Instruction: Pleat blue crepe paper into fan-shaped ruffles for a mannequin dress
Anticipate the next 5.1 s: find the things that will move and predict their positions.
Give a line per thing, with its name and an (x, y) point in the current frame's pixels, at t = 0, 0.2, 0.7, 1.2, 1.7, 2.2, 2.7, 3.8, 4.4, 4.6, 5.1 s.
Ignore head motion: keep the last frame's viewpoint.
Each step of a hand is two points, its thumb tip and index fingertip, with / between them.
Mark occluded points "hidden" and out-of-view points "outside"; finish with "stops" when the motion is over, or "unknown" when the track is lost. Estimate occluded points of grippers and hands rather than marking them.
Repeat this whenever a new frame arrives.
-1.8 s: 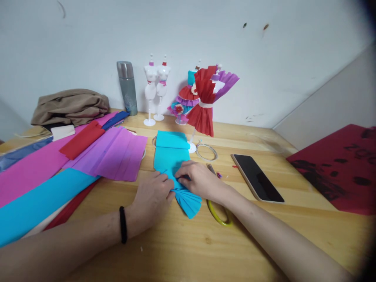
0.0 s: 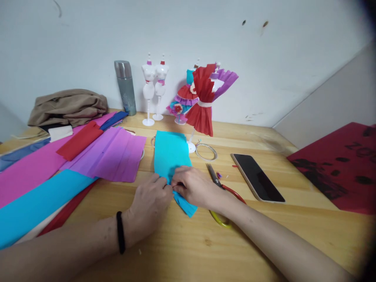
pleated blue crepe paper strip: (172, 166) (172, 167) (169, 168) (169, 171) (171, 152) (163, 145) (163, 151) (160, 154) stops
left hand: (169, 190)/(166, 197) (168, 189)/(166, 195) (160, 166)/(156, 169) (157, 164)/(159, 157) (147, 148)/(148, 147) (165, 157)/(150, 167) (162, 153)/(156, 162) (154, 156)/(160, 156) (158, 159)/(161, 158) stops
right hand: (175, 186)/(174, 192) (175, 190)/(175, 195) (177, 190)/(175, 195) (175, 189)/(178, 195) (180, 163)/(178, 169) (166, 156)/(165, 163) (167, 155)/(163, 159) (166, 157)/(165, 162) (164, 159)/(164, 164) (162, 161)/(161, 165) (161, 161)/(159, 165)

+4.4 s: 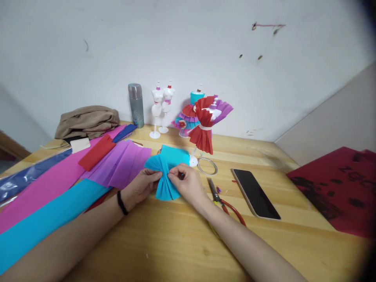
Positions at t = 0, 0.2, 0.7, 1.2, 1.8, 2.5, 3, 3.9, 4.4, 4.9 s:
right hand: (170, 174)/(170, 178) (168, 176)/(167, 179) (167, 175)/(165, 178) (168, 177)/(170, 179) (174, 166)/(172, 160) (169, 174)/(172, 180) (169, 175)/(173, 181) (169, 176)/(169, 184) (168, 175)/(169, 181) (167, 181)/(165, 185)

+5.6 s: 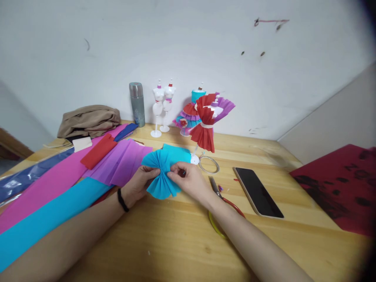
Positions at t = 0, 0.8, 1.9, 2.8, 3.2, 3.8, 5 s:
right hand: (170, 173)/(172, 177) (172, 169)/(175, 177) (178, 165)/(178, 166) (170, 173)/(176, 179) (172, 169)/(176, 176) (173, 171)/(178, 177) (172, 176)/(176, 182)

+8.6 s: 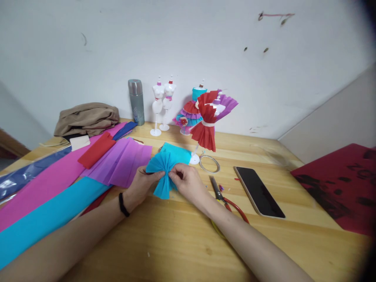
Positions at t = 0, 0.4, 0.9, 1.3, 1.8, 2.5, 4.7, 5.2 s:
pleated blue crepe paper strip: (166, 167) (167, 167) (167, 167) (166, 171) (159, 169) (163, 170) (157, 165) (149, 159)
left hand: (167, 173)/(165, 170) (167, 174)/(165, 171) (167, 173)/(167, 167) (166, 172)/(170, 165) (156, 168)/(164, 160) (160, 167)/(167, 158) (149, 153)/(157, 147) (137, 145)/(134, 149)
right hand: (171, 173)/(174, 180) (170, 173)/(174, 181) (169, 173)/(174, 179) (172, 168)/(179, 176) (171, 170)/(171, 164) (174, 167)/(181, 171) (220, 208)/(215, 186) (226, 199)/(216, 183)

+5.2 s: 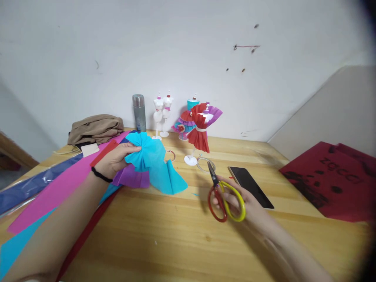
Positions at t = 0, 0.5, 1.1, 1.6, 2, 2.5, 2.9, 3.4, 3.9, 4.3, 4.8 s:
pleated blue crepe paper strip: (154, 160) (157, 158) (160, 155) (167, 156) (171, 159) (171, 158) stops
scissors with red and yellow handles: (221, 192) (187, 214) (176, 198) (177, 193) stops
right hand: (220, 191)/(212, 179) (202, 218)/(178, 209) (174, 188)/(165, 190) (171, 186)/(167, 183) unknown

